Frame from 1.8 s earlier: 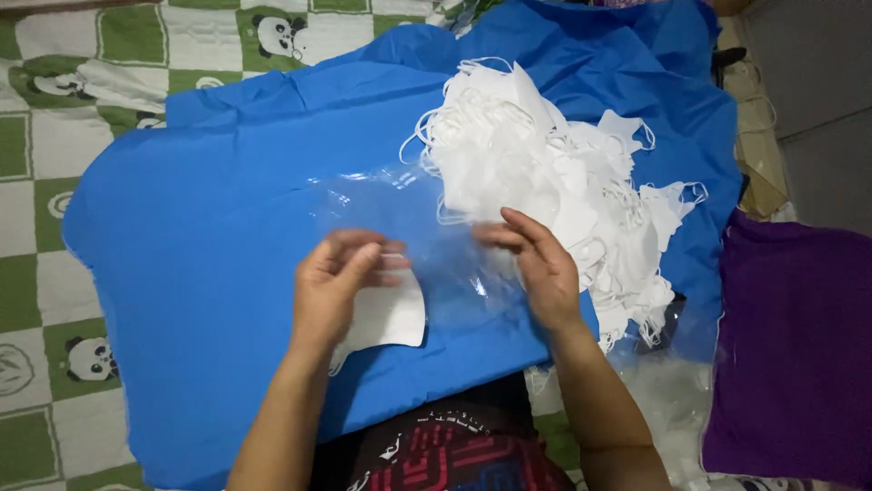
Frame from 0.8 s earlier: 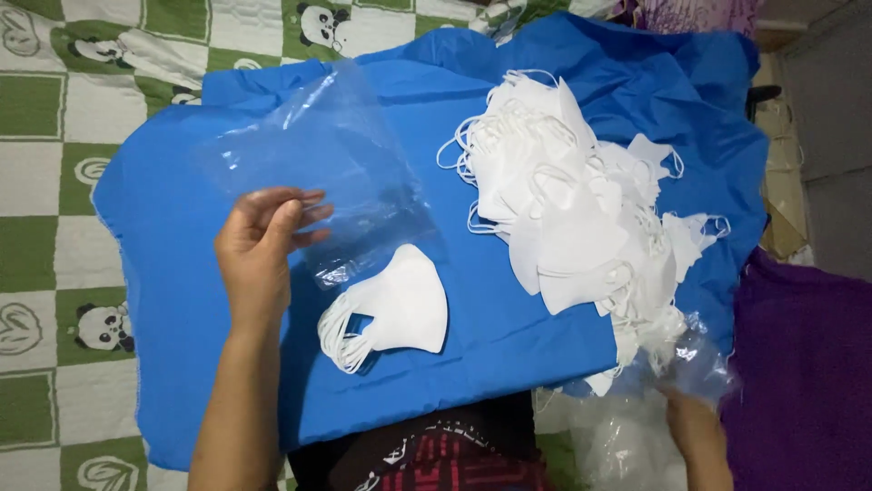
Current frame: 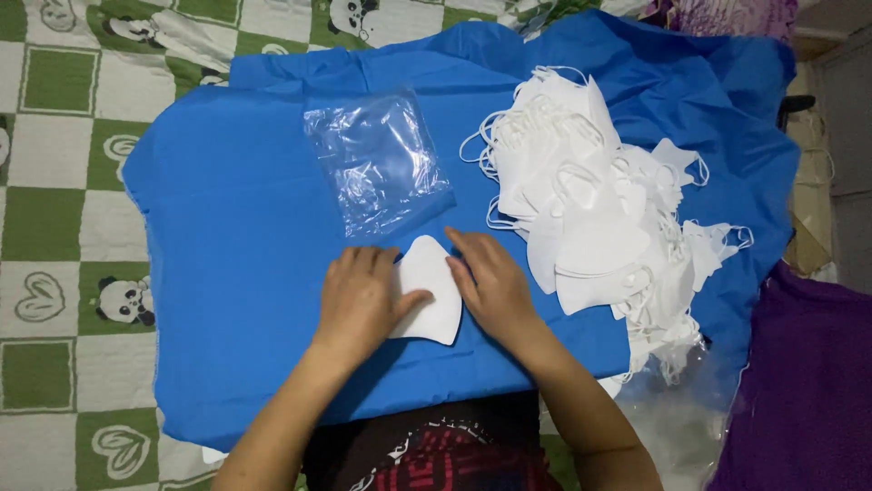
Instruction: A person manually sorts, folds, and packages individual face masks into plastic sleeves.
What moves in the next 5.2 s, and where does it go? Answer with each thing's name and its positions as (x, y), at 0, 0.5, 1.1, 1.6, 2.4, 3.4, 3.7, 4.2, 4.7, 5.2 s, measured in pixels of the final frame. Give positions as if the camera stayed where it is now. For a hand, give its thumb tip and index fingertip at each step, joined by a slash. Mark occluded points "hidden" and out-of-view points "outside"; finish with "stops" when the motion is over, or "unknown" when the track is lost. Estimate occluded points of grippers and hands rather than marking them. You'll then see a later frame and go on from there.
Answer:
small stack of white face masks: (413, 293) (410, 294) (410, 296) (413, 298) (420, 306) (424, 318) (399, 267) (394, 263) (397, 255) (401, 260)
left hand: (424, 294)/(396, 251) (424, 302)/(394, 258) (422, 302)/(396, 263) (429, 307)/(399, 265) (432, 316)/(412, 276) (388, 222)/(394, 203) (376, 218)/(382, 211) (382, 214)/(385, 208) (381, 223)/(388, 220) (369, 236)/(381, 212)
right hand: (449, 258)/(445, 227) (419, 222)/(416, 220) (414, 212)/(420, 212) (417, 206)/(420, 200) (446, 292)/(470, 232) (469, 292)/(462, 271) (427, 255)/(425, 234) (420, 251)/(417, 218) (421, 236)/(406, 216) (426, 301)/(404, 235)

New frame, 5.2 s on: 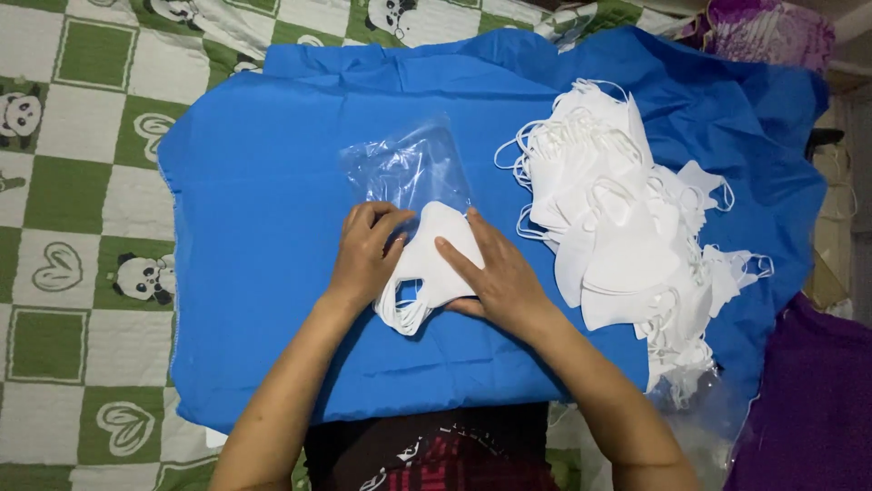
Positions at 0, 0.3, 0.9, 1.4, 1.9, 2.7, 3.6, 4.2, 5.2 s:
clear plastic sleeve: (406, 177) (411, 178) (415, 172) (418, 168) (416, 159) (409, 156) (409, 160) (406, 164) (421, 163)
small stack of white face masks: (431, 263) (430, 257) (432, 243) (430, 232) (428, 222) (428, 198) (427, 194) (426, 196) (429, 165)
left hand: (399, 237)/(414, 214) (387, 237)/(392, 212) (385, 237)/(386, 218) (382, 232)/(383, 226) (382, 228)/(379, 223) (385, 228)/(386, 226) (381, 227)/(387, 209) (441, 261)/(406, 229) (427, 238)/(419, 181)
right hand: (450, 305)/(436, 238) (446, 287)/(439, 238) (441, 272)/(426, 238) (443, 258)/(405, 229) (430, 255)/(400, 221) (426, 230)/(402, 190) (423, 231)/(397, 183) (447, 242)/(443, 202) (463, 259)/(454, 240)

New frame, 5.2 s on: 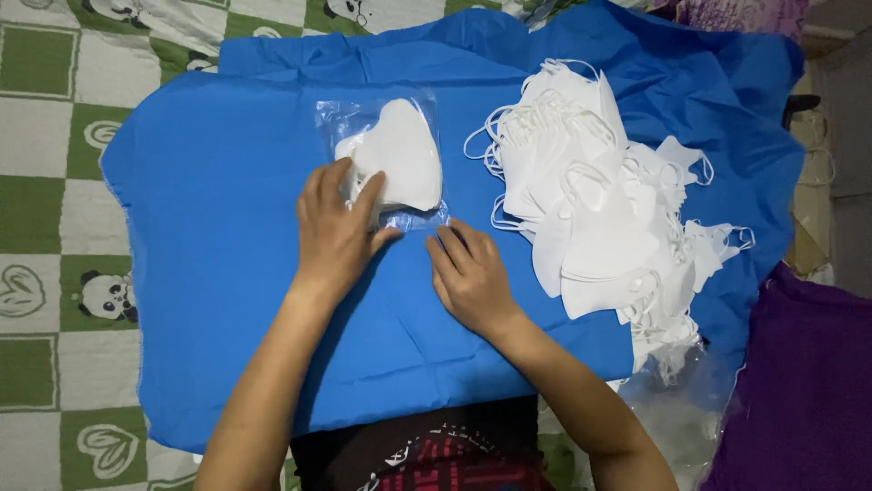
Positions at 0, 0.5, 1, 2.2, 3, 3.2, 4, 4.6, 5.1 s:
clear plastic sleeve: (383, 157) (382, 165) (392, 180) (406, 195) (403, 191) (405, 194) (399, 193) stops
small stack of white face masks: (392, 158) (388, 163) (395, 175) (407, 189) (406, 186) stops
left hand: (398, 234)/(383, 176) (361, 226)/(353, 199) (375, 243)/(358, 214) (372, 258)/(357, 234) (366, 262)/(358, 227) (369, 262)/(360, 226) (394, 234)/(407, 198) (383, 226)/(383, 196) (394, 239)/(376, 202)
right hand: (434, 254)/(424, 236) (377, 274)/(368, 243) (392, 281)/(376, 258) (384, 232)/(356, 196) (381, 251)/(358, 196) (373, 232)/(355, 183) (418, 259)/(436, 205) (425, 227)/(427, 204) (457, 239)/(467, 207)

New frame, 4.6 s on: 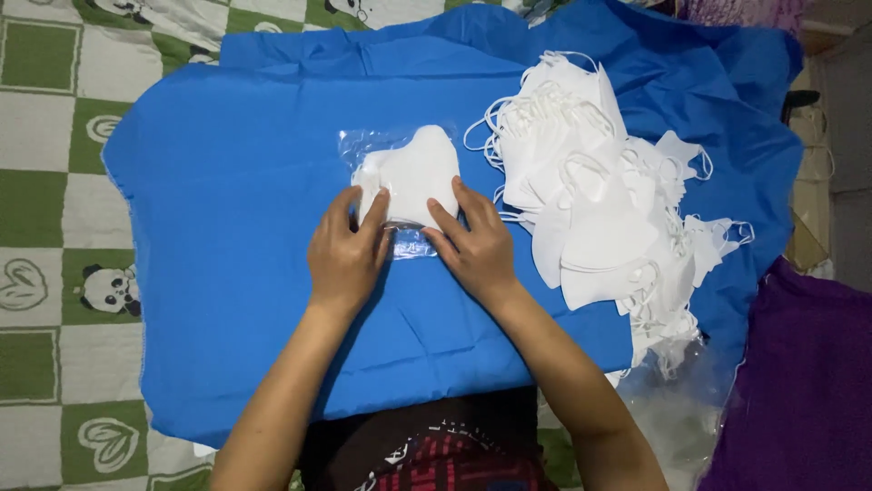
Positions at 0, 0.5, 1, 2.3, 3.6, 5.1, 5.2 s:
left hand: (383, 222)/(384, 191) (394, 235)/(377, 197) (411, 229)/(431, 201) (416, 235)/(429, 205) (418, 261)/(416, 264) (361, 228)/(356, 231) (360, 233)/(354, 238)
right hand: (425, 223)/(427, 199) (458, 234)/(466, 203) (461, 247)/(469, 234) (451, 256)/(449, 256) (451, 270)/(444, 264) (454, 221)/(456, 202) (449, 218)/(456, 199)

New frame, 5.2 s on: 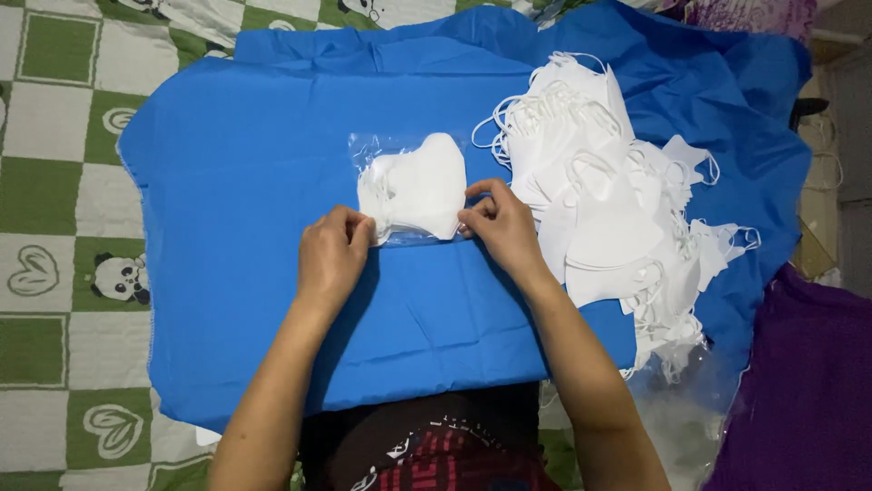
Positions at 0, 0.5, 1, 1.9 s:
clear plastic sleeve: (409, 188) (405, 186) (399, 195) (195, 132)
small stack of white face masks: (413, 188) (409, 186) (403, 195) (196, 133)
left hand: (369, 228)/(363, 232) (370, 224)/(345, 202) (364, 237)/(354, 237) (141, 180)/(147, 150)
right hand: (457, 216)/(465, 197) (451, 216)/(463, 192) (454, 220)/(458, 214) (439, 273)/(432, 266)

